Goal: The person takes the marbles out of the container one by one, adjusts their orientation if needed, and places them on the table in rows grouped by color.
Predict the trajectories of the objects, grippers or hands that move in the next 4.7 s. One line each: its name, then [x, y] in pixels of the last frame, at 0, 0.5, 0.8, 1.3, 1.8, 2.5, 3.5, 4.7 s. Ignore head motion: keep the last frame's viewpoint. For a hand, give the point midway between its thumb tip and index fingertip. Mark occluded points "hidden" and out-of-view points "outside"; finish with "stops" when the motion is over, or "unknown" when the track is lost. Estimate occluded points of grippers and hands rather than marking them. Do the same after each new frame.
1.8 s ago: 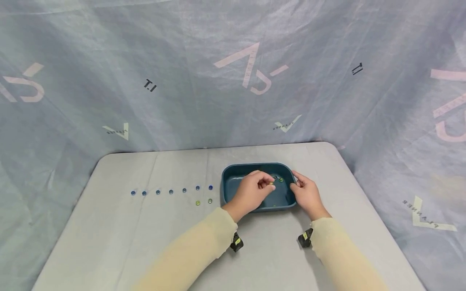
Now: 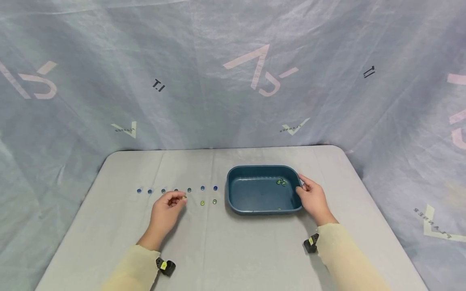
yellow-green glass marble: [185, 198] [191, 203] [191, 204] [190, 204] [191, 204] hidden [191, 205] [191, 205]
left hand: [186, 198] [192, 203] [192, 205] [191, 205] [192, 205] [200, 201] [270, 191] [285, 176]

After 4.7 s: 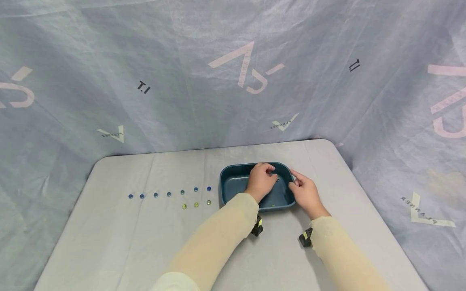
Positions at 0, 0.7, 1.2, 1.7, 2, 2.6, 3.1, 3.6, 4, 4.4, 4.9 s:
yellow-green glass marble: hidden hidden hidden hidden [276, 183] [275, 181] [261, 180] [227, 184] [198, 196] [163, 204] [162, 203]
left hand: [277, 173] [275, 180] [274, 182] [275, 185] [278, 183] [277, 181] [264, 180] [230, 186] [199, 198] [164, 204] [162, 204]

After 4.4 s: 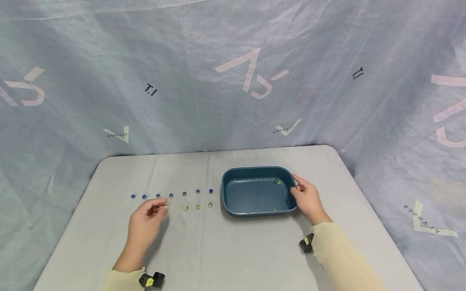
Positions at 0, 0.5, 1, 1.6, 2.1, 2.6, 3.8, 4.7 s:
left hand: [167, 205] [165, 205] [169, 209] [171, 209] [171, 210] [172, 210] [171, 209] [245, 186]

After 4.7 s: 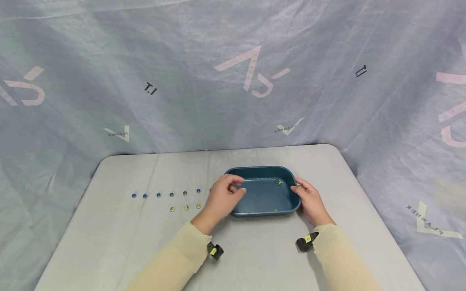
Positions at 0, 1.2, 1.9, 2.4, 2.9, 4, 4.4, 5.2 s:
yellow-green glass marble: hidden hidden hidden hidden hidden hidden [276, 200] [231, 194]
left hand: [245, 186] [282, 177] [282, 186] [285, 194] [289, 202] [277, 210] [277, 201] [233, 195]

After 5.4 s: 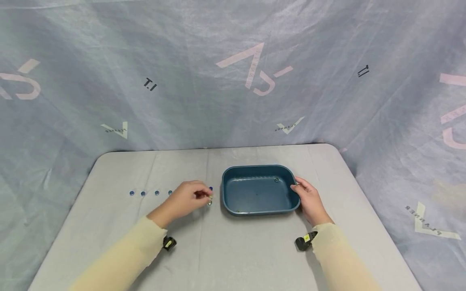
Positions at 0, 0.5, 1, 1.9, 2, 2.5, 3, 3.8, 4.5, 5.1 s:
yellow-green glass marble: [211, 197] [166, 200] [155, 200] [155, 205] stops
left hand: [212, 198] [166, 201] [154, 201] [155, 207] [155, 207] [157, 205] [204, 206] [249, 204] [250, 210] [249, 209]

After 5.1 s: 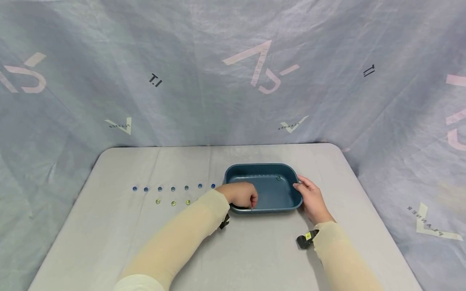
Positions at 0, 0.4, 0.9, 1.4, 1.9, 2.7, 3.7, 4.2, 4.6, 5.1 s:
yellow-green glass marble: [252, 207] [257, 201] [239, 201] [205, 197] [158, 191] [137, 195] [143, 201] stops
left hand: [252, 207] [260, 202] [242, 202] [206, 199] [160, 191] [138, 193] [143, 203] stops

